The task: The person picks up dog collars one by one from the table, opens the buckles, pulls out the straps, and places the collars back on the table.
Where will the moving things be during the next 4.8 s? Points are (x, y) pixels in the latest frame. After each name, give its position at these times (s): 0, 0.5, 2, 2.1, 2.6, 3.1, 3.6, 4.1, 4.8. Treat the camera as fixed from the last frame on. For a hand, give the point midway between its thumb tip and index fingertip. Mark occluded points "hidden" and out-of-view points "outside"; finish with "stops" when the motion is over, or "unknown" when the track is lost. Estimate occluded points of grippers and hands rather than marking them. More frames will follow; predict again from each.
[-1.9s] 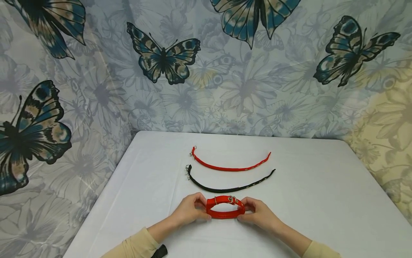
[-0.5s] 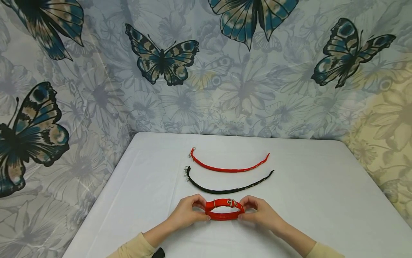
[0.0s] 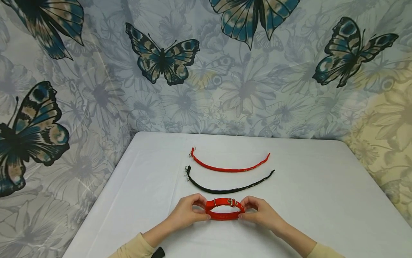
left hand: (215, 213) (216, 209) (220, 205) (220, 206) (220, 205) (225, 204) (226, 204) stops
right hand: (246, 213) (245, 213) (243, 207) (243, 208) (240, 205) (240, 205) (237, 203) (233, 204) (233, 203)

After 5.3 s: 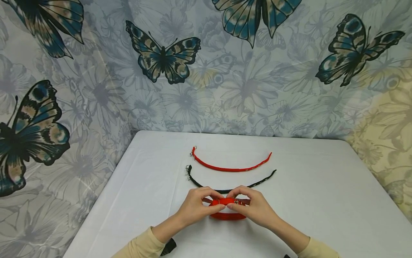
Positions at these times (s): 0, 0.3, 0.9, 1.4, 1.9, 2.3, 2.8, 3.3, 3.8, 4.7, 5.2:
red dog collar: (228, 216) (228, 216) (227, 216) (228, 216) (227, 221) (222, 225) (224, 228) (222, 231) (221, 233) (219, 231) (218, 231)
left hand: (230, 204) (229, 203) (229, 202) (229, 201) (227, 197) (227, 195) (226, 196) (229, 195) (232, 196) (231, 196) (228, 194)
right hand: (234, 203) (235, 200) (231, 202) (232, 199) (235, 189) (237, 183) (239, 181) (236, 183) (235, 185) (235, 185) (235, 194)

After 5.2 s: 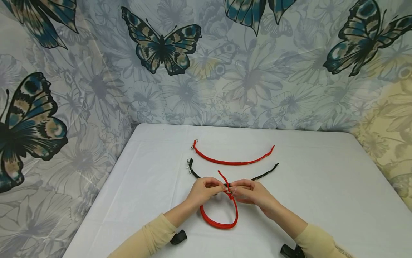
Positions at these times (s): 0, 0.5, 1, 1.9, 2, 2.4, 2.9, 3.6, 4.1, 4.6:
red dog collar: (220, 226) (221, 226) (225, 227) (225, 227) (225, 226) (226, 226) (226, 227) (228, 229) stops
left hand: (230, 188) (228, 187) (227, 192) (223, 190) (224, 190) (225, 191) (221, 188) (223, 191) stops
right hand: (237, 189) (236, 198) (237, 196) (239, 196) (239, 196) (236, 195) stops

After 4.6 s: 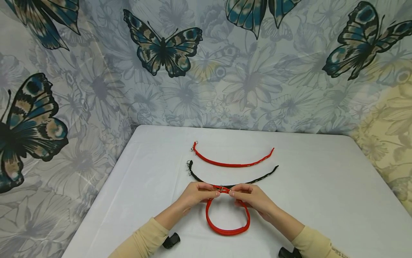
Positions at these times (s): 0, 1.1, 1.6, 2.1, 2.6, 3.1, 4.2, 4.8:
red dog collar: (229, 232) (230, 236) (231, 239) (233, 242) (234, 242) (233, 242) (231, 232) (230, 208)
left hand: (223, 194) (224, 196) (224, 196) (224, 197) (224, 197) (224, 197) (208, 189) (187, 185)
right hand: (236, 194) (235, 195) (237, 195) (238, 198) (240, 199) (240, 199) (264, 186) (290, 186)

